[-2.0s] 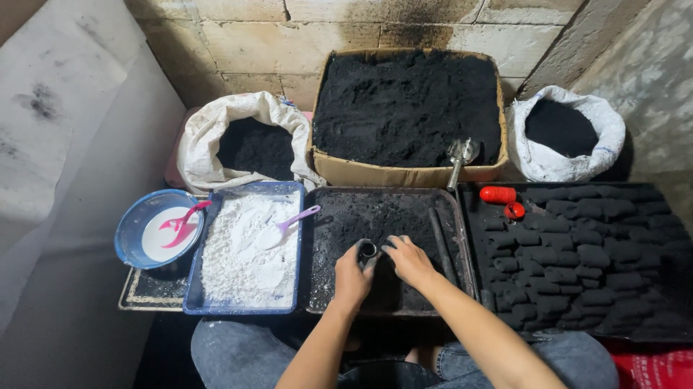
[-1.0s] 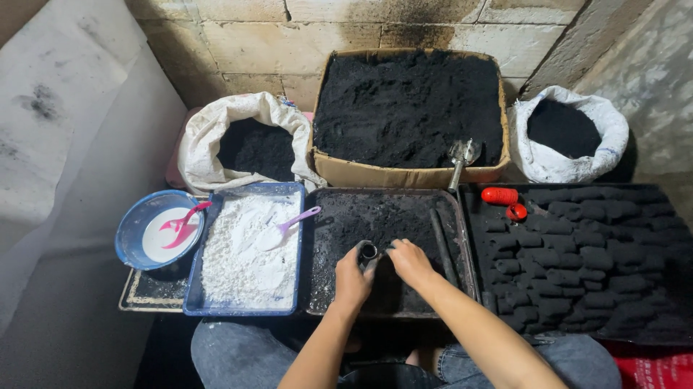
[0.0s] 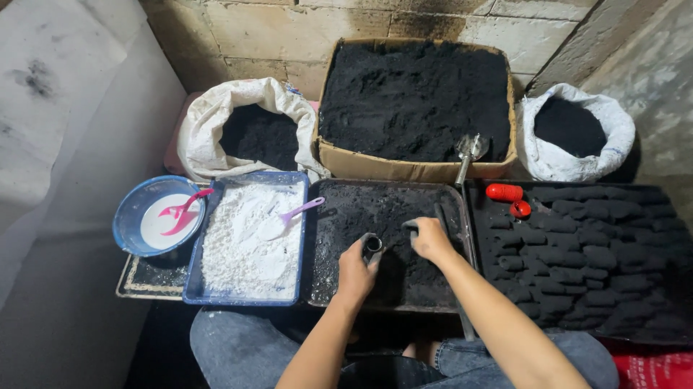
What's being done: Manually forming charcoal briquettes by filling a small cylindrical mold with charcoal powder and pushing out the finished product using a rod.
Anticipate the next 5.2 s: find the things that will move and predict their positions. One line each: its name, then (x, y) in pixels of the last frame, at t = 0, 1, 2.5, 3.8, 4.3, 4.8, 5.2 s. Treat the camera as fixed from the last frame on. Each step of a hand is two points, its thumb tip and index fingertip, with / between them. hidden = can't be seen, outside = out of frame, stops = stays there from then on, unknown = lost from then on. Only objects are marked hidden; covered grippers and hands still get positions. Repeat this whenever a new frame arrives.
right hand: (410, 233)/(407, 224) (398, 251)/(396, 252) (382, 242)/(377, 238) (378, 247)/(376, 242) (377, 246)/(374, 237) (382, 243)/(378, 238) (385, 233)/(377, 231)

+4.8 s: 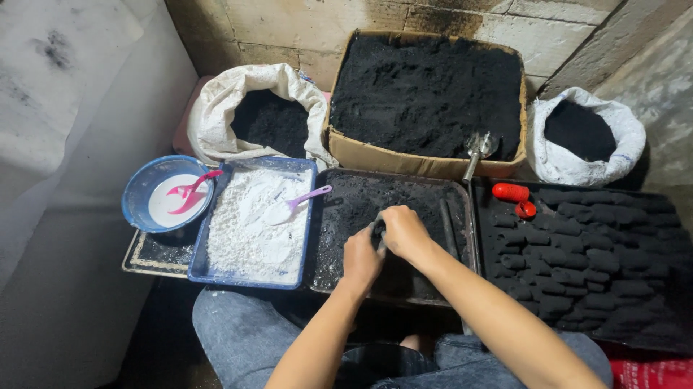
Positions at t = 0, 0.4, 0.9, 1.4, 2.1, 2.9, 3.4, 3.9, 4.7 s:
right hand: (388, 232)/(384, 227) (392, 222)/(384, 220) (395, 231)/(390, 226) (391, 227)/(384, 217) (419, 234)/(418, 224) (415, 248)/(412, 251) (419, 235)/(416, 225) (418, 250)/(418, 234) (427, 230)/(429, 222)

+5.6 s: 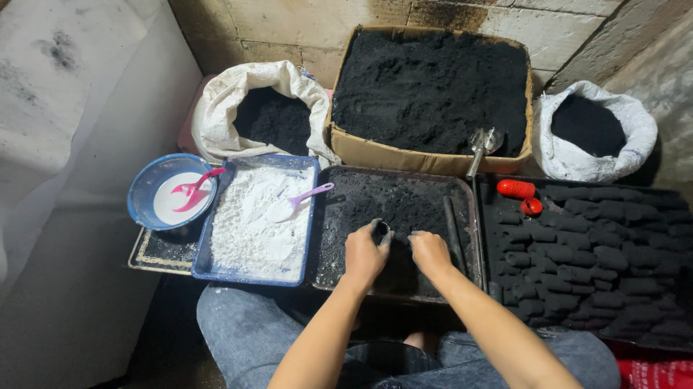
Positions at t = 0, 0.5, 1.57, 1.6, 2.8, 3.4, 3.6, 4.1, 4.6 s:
right hand: (417, 242)/(413, 243) (412, 218)/(413, 211) (385, 227)/(381, 217) (386, 227)/(381, 217) (423, 213)/(422, 207) (424, 260)/(418, 249) (426, 251)/(420, 249) (420, 233)/(420, 226) (387, 227)/(387, 215)

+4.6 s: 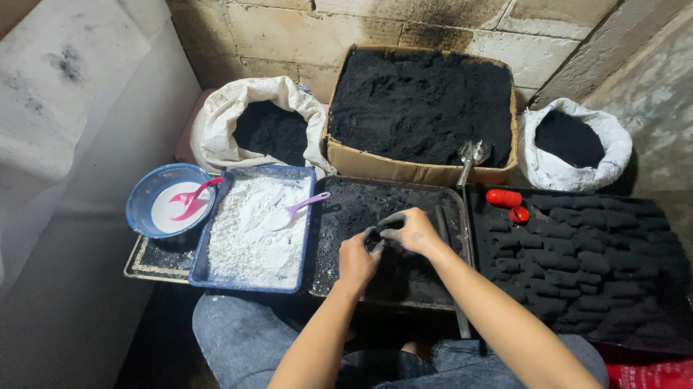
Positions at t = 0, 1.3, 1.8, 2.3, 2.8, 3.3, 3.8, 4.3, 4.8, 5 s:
right hand: (381, 234)/(381, 223) (401, 260)/(401, 238) (407, 264)/(399, 251) (404, 266)/(400, 261) (416, 264)/(406, 260) (413, 261)/(410, 263) (394, 228)/(394, 216) (379, 238)/(375, 224) (407, 234)/(408, 222) (412, 246)/(412, 224)

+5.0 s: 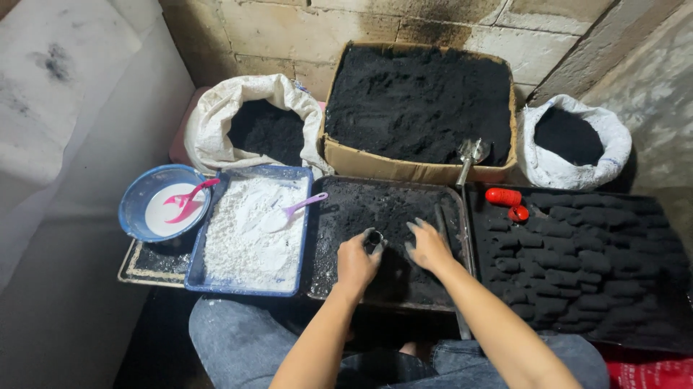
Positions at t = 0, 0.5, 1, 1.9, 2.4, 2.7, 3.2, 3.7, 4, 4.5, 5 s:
left hand: (379, 247)/(372, 231) (381, 246)/(372, 233) (381, 245)/(374, 237) (380, 248)/(372, 233) (378, 248)/(372, 233) (377, 246)/(373, 236) (379, 273)/(355, 241) (381, 258)/(355, 237) (386, 252)/(373, 231) stops
right hand: (410, 247)/(409, 225) (411, 243)/(417, 225) (415, 246)/(418, 232) (408, 237)/(407, 231) (377, 239)/(374, 226) (379, 233)/(375, 222) (409, 243)/(404, 233) (396, 249)/(383, 234) (389, 246)/(380, 237) (389, 251)/(378, 244) (393, 253)/(378, 247)

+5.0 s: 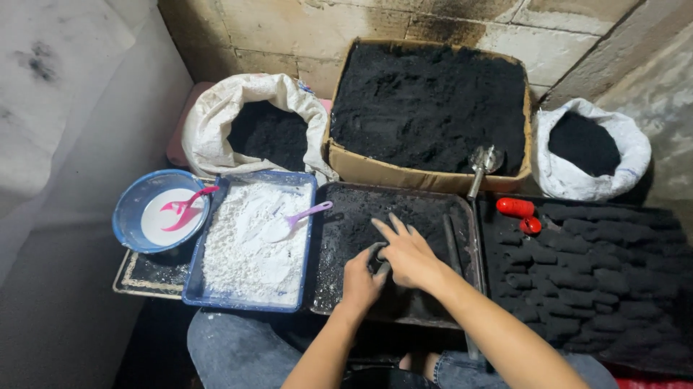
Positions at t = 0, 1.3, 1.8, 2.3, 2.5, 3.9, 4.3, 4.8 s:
right hand: (401, 268)/(385, 260) (397, 265)/(380, 261) (432, 289)/(428, 266) (421, 279)/(418, 279) (423, 266)/(422, 262) (399, 262)/(388, 257) (401, 269)/(384, 261) (399, 269)/(385, 259)

